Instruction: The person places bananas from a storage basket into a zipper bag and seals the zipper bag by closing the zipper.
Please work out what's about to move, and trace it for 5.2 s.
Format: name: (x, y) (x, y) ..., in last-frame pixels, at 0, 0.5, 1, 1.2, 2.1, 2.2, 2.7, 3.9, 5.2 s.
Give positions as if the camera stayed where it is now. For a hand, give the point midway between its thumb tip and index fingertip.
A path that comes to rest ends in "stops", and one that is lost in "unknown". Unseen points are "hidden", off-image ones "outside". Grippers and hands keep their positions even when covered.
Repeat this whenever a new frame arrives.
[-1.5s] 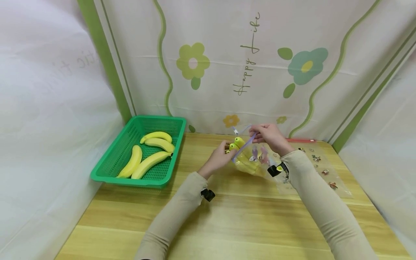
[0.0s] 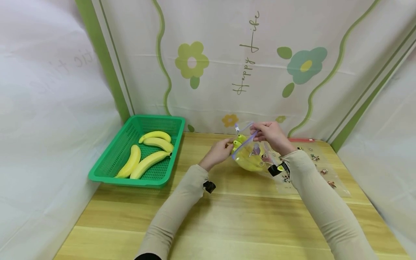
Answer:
single yellow banana: (148, 162) (148, 162) (148, 162) (148, 162) (148, 162) (148, 162) (148, 162) (160, 157) (158, 160)
left hand: (236, 143) (236, 144) (235, 144) (235, 145) (206, 132) (196, 129) (170, 131) (160, 154) (164, 145)

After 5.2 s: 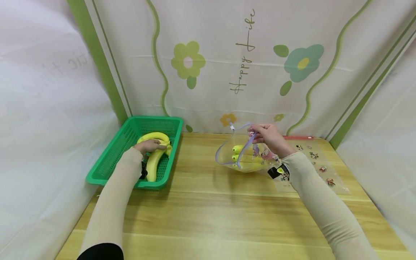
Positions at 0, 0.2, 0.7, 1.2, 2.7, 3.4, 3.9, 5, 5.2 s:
single yellow banana: (153, 162) (154, 162) (158, 160) (153, 149) (192, 143) (216, 145) (228, 142) (243, 143) (244, 144)
left hand: (162, 146) (163, 146) (164, 145) (154, 129) (178, 127) (203, 132) (218, 131) (236, 139) (237, 139)

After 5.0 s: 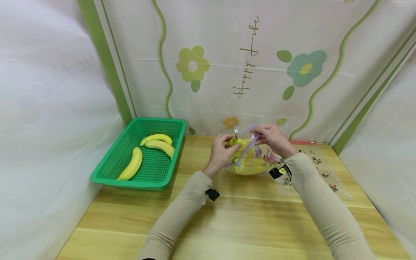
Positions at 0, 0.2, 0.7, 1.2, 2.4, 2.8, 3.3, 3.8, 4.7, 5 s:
bunch of yellow bananas: (250, 165) (250, 165) (250, 165) (250, 165) (248, 155) (237, 156) (236, 157) (236, 157) (239, 156) (241, 159)
single yellow banana: (245, 146) (246, 146) (249, 154) (248, 156) (241, 153) (227, 161) (224, 162) (224, 162) (222, 163) (232, 162)
clear printed bag with purple zipper: (252, 155) (252, 156) (253, 154) (252, 153) (247, 149) (239, 153) stops
left hand: (239, 141) (240, 142) (238, 146) (233, 147) (233, 152) (223, 138) (218, 134) (219, 135) (215, 129) (211, 128)
right hand: (252, 130) (252, 130) (253, 129) (255, 127) (253, 123) (249, 128) (257, 127) (259, 120) (260, 132) (266, 131)

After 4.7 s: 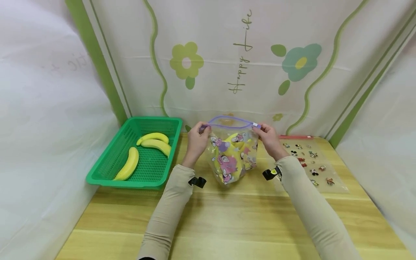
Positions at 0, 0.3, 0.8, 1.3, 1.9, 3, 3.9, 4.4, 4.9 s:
bunch of yellow bananas: (235, 153) (237, 155) (242, 162) stops
single yellow banana: (218, 160) (228, 159) (229, 165) (225, 164) (222, 166) hidden hidden hidden hidden
left hand: (210, 127) (206, 125) (204, 125) (200, 127) (225, 129) (252, 125) (256, 127) stops
right hand: (255, 129) (261, 127) (268, 128) (265, 130) (261, 127) stops

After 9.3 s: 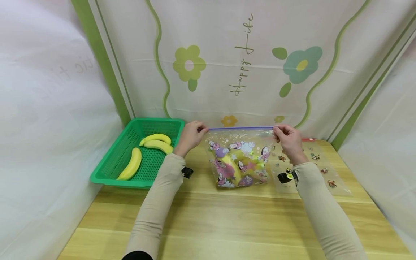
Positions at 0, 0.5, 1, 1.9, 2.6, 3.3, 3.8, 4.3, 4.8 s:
bunch of yellow bananas: (248, 164) (250, 164) (248, 161) (236, 145) (233, 143) (229, 144) stops
single yellow banana: (232, 167) (236, 166) (234, 163) (222, 145) (220, 142) (216, 143) stops
clear printed bag with purple zipper: (241, 157) (243, 156) (241, 155) (230, 137) (227, 135) (221, 134) stops
left hand: (208, 130) (207, 132) (207, 135) (199, 115) (196, 113) (192, 119) (191, 127) (200, 137) (203, 147)
right hand: (274, 128) (276, 126) (275, 126) (266, 118) (260, 114) (252, 117) (270, 139) (279, 158) (276, 162)

